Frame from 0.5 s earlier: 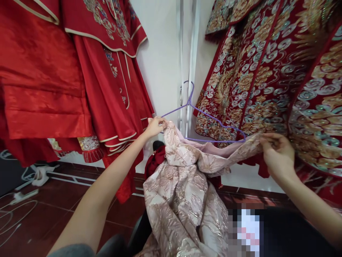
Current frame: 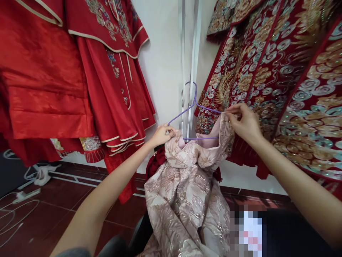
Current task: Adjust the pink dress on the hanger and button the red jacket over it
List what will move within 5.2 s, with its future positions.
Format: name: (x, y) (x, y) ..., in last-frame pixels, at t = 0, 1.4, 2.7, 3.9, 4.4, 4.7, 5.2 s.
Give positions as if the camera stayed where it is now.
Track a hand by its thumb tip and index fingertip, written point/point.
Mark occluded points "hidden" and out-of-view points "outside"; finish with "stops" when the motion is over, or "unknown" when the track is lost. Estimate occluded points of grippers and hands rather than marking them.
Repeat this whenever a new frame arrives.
red velvet jacket: (155, 164) (155, 164) (155, 164) (156, 159) (156, 158) (156, 159) (234, 168)
left hand: (175, 132)/(175, 134) (155, 118)/(158, 121) (160, 125)/(160, 126) (154, 147)/(155, 149) (159, 148)/(158, 146) (159, 150)/(159, 146) (163, 138)/(161, 138)
right hand: (229, 114)/(228, 111) (224, 117)/(221, 117) (228, 119)/(223, 114) unknown

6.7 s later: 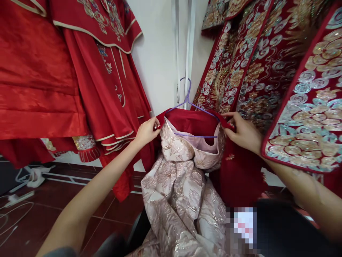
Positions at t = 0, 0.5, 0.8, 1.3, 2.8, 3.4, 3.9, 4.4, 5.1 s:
red velvet jacket: (195, 128) (198, 149) (195, 152) (192, 153) (190, 154) (191, 145) (192, 144) (192, 144) (191, 150)
left hand: (159, 130)/(159, 126) (180, 136)/(179, 131) (181, 137)/(177, 130) (179, 137)/(179, 133) (188, 138)/(187, 136) (171, 144)/(182, 144) (172, 139)/(183, 141) (182, 152)/(185, 147) (163, 147)/(158, 141)
right hand: (226, 128)/(224, 116) (185, 141)/(185, 130) (189, 139)/(188, 133) (187, 135)/(186, 133) (186, 133)/(186, 127) (182, 160)/(183, 144) (177, 157)/(183, 145) (169, 155)/(171, 147) (166, 150)/(168, 143)

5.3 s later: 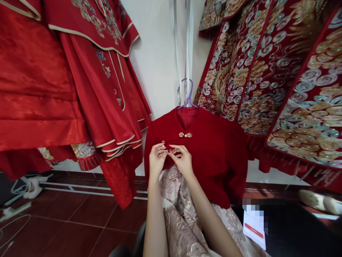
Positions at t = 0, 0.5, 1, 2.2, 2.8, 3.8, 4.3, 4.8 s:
left hand: (168, 152)/(163, 146) (168, 149)/(164, 145) (166, 148)/(164, 145) (158, 151)/(158, 149) (167, 172)/(161, 164) (174, 177)/(168, 174) (173, 171)/(167, 161) (172, 174)/(168, 167)
right hand: (170, 153)/(171, 146) (172, 148)/(170, 142) (170, 147)/(168, 141) (183, 152)/(180, 149) (182, 176)/(182, 173) (184, 177)/(185, 173) (175, 166)/(178, 163) (173, 167)/(174, 165)

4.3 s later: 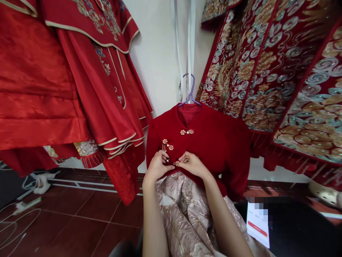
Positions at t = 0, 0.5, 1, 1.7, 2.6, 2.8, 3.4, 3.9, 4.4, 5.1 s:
left hand: (175, 169)/(168, 159) (174, 172)/(170, 165) (173, 170)/(169, 163) (172, 168)/(168, 165) (169, 168)/(167, 163) (170, 168)/(169, 164) (172, 166)/(169, 163) (172, 166)/(168, 164) (174, 167)/(169, 160) (171, 146)/(171, 144)
right hand: (177, 164)/(179, 161) (175, 165)/(176, 163) (174, 164)/(174, 163) (173, 163)/(173, 162) (178, 162)/(176, 162) (177, 165)/(176, 166) (174, 165)/(175, 163) (172, 165)/(174, 164) (174, 166)/(177, 165) (182, 173)/(183, 171)

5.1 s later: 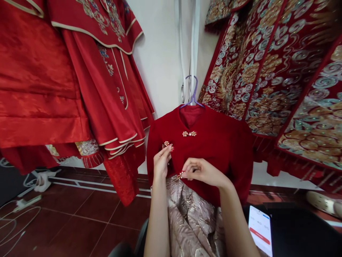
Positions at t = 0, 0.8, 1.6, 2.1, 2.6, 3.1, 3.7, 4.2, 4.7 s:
pink brocade dress: (190, 213) (190, 213) (190, 213) (190, 213) (190, 213) (190, 213) (190, 213) (190, 213) (195, 202)
red velvet jacket: (199, 150) (200, 149) (207, 150) (207, 150) (212, 158) (234, 156) (244, 163) (249, 175) (156, 166)
purple hanger: (192, 101) (192, 101) (192, 101) (192, 101) (192, 101) (192, 101) (192, 101) (192, 101) (199, 114)
left hand: (172, 147)/(172, 145) (171, 147)/(172, 147) (191, 138)/(192, 138) (194, 135)/(192, 136) (168, 130)/(169, 116) (169, 124)/(159, 120) (163, 117)/(160, 120) (148, 130)/(147, 149) (165, 119)/(164, 125)
right hand: (183, 175)/(185, 173) (179, 178)/(181, 175) (219, 190)/(218, 186) (230, 136)/(231, 132) (213, 137)/(216, 114) (245, 131)/(237, 122) (248, 135)/(247, 135) (245, 148)/(239, 140) (235, 123)/(233, 122)

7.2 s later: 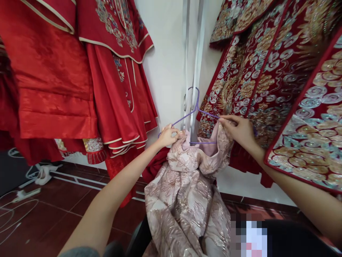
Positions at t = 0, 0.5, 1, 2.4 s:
left hand: (181, 134)/(181, 136) (151, 140)/(152, 144) (149, 142)/(150, 144) (145, 142)/(146, 145)

